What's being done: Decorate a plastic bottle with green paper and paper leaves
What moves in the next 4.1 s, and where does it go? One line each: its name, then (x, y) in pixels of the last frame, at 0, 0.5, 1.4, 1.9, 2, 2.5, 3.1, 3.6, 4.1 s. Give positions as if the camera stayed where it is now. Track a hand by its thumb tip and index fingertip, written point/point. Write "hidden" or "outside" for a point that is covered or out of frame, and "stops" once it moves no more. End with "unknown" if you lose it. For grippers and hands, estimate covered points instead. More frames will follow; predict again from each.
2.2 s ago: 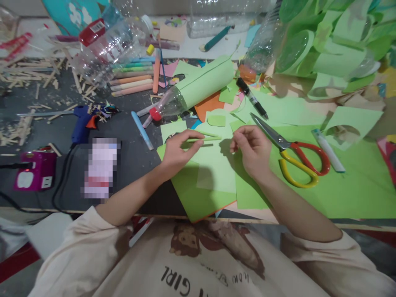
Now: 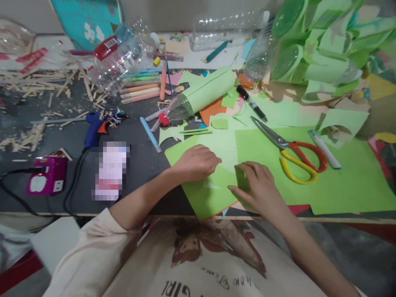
rectangular bright green paper piece: (224, 181) (236, 151) (212, 128) (211, 129) (217, 137) (217, 142) (210, 151) (210, 151) (206, 150)
left hand: (215, 161)/(217, 164) (218, 153)/(217, 142) (213, 142)/(206, 131) (206, 138)/(204, 126) (208, 143)/(209, 133) (205, 146)/(206, 136) (205, 140)/(204, 137) (207, 143)/(206, 145) (197, 151)/(191, 154)
right hand: (231, 183)/(235, 172) (237, 153)/(246, 168) (224, 141)/(231, 147) (230, 139)/(228, 142) (235, 137)/(231, 131) (237, 134)/(243, 130) (223, 159)/(210, 154) (215, 160)/(210, 161) (214, 153)/(216, 160)

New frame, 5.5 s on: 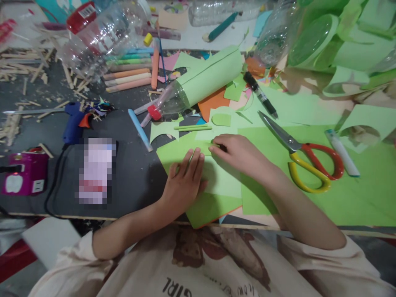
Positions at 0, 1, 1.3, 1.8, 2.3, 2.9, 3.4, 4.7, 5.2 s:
rectangular bright green paper piece: (205, 147) (205, 147) (205, 147) (205, 147) (205, 147) (205, 147) (208, 146) (214, 148) (217, 149)
right hand: (211, 147)/(218, 156) (213, 145)/(217, 154) (213, 145)/(217, 155) (213, 146)/(217, 155) (213, 145)/(216, 154) (212, 145)/(216, 154) (220, 157)/(214, 153) (259, 173)/(249, 156) (263, 162)/(257, 156)

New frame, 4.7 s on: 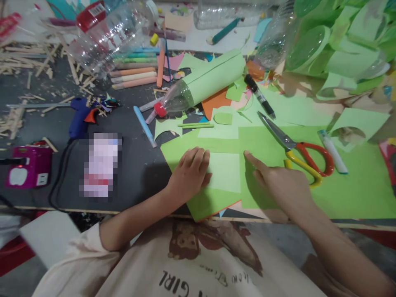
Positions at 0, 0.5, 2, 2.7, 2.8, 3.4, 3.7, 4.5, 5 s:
rectangular bright green paper piece: (215, 146) (217, 146) (226, 113) (209, 135) (209, 135) (203, 130) (195, 124) (183, 120) (180, 117)
left hand: (207, 171)/(208, 153) (208, 173)/(208, 152) (219, 142)/(214, 115) (211, 137)/(204, 128) (206, 134)/(204, 126) (213, 133)/(204, 150) (202, 128)/(197, 139) (189, 119)/(185, 128) (188, 117)/(182, 124)
right hand: (257, 169)/(248, 154) (260, 159)/(255, 153) (223, 128)/(225, 142) (221, 149)/(232, 156) (221, 149)/(234, 157) (226, 131)/(226, 143) (261, 141)/(264, 147) (294, 159)/(289, 148) unknown

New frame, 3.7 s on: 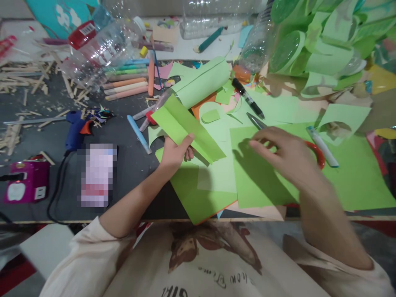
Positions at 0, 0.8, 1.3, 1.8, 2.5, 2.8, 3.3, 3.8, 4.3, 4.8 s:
rectangular bright green paper piece: (187, 130) (176, 126) (172, 124) (177, 126) (181, 128) (181, 128) (182, 128) (184, 129) (189, 131) (194, 135)
scissors with red and yellow handles: (280, 141) (286, 148) hidden hidden (247, 184) (245, 182) (246, 183) (248, 186) (253, 188) (249, 186)
left hand: (195, 133)/(190, 143) (182, 125)/(178, 133) (180, 123)/(175, 130) (183, 125)/(178, 125) (188, 126)/(185, 135) (190, 128)/(185, 131) (192, 130)/(184, 134) (192, 130)/(186, 134) (194, 137)/(191, 154) (197, 142)/(193, 157)
right hand: (251, 141)/(256, 148) (287, 157)/(282, 146) unknown

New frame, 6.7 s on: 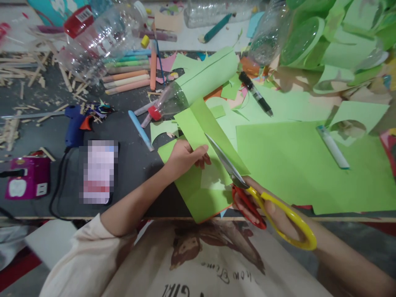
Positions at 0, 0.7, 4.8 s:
scissors with red and yellow handles: (245, 185) (243, 185) (236, 187)

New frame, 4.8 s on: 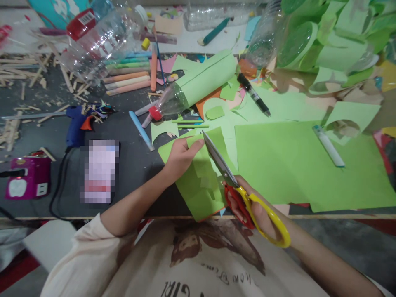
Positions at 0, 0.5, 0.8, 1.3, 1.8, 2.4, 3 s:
rectangular bright green paper piece: hidden (207, 163) (200, 159) (194, 153) (192, 158) (193, 170) (193, 170)
narrow bright green paper strip: hidden hidden (219, 157) (219, 157) (213, 153) (233, 131) (237, 123)
scissors with red and yellow handles: (235, 185) (240, 182) (244, 180) (280, 140) (281, 135) stops

